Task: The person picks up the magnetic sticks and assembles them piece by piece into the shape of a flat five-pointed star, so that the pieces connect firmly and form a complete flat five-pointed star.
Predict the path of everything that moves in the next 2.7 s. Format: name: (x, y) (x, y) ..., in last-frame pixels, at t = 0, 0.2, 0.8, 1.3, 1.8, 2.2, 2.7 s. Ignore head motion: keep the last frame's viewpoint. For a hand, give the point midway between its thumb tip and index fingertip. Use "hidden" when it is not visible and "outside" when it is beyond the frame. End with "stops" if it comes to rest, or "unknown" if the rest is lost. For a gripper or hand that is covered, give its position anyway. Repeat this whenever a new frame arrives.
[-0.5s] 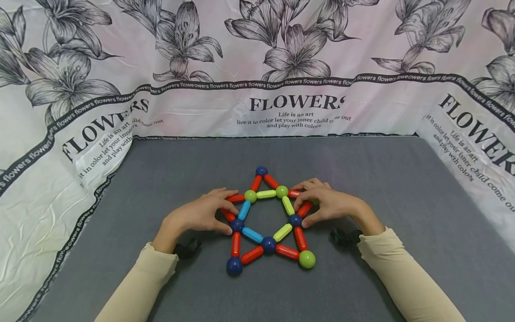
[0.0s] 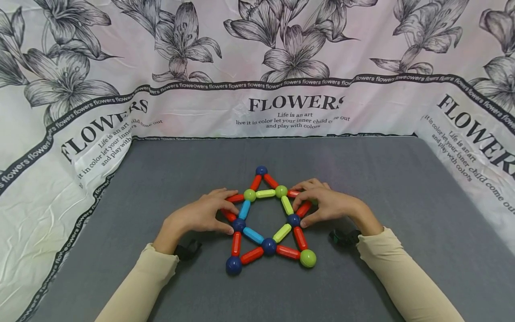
left hand: (241, 225) (241, 225) (242, 224) (241, 223) (231, 203) (228, 201) (227, 198)
right hand: (302, 218) (302, 218) (302, 218) (302, 217) (306, 198) (314, 204) (311, 201)

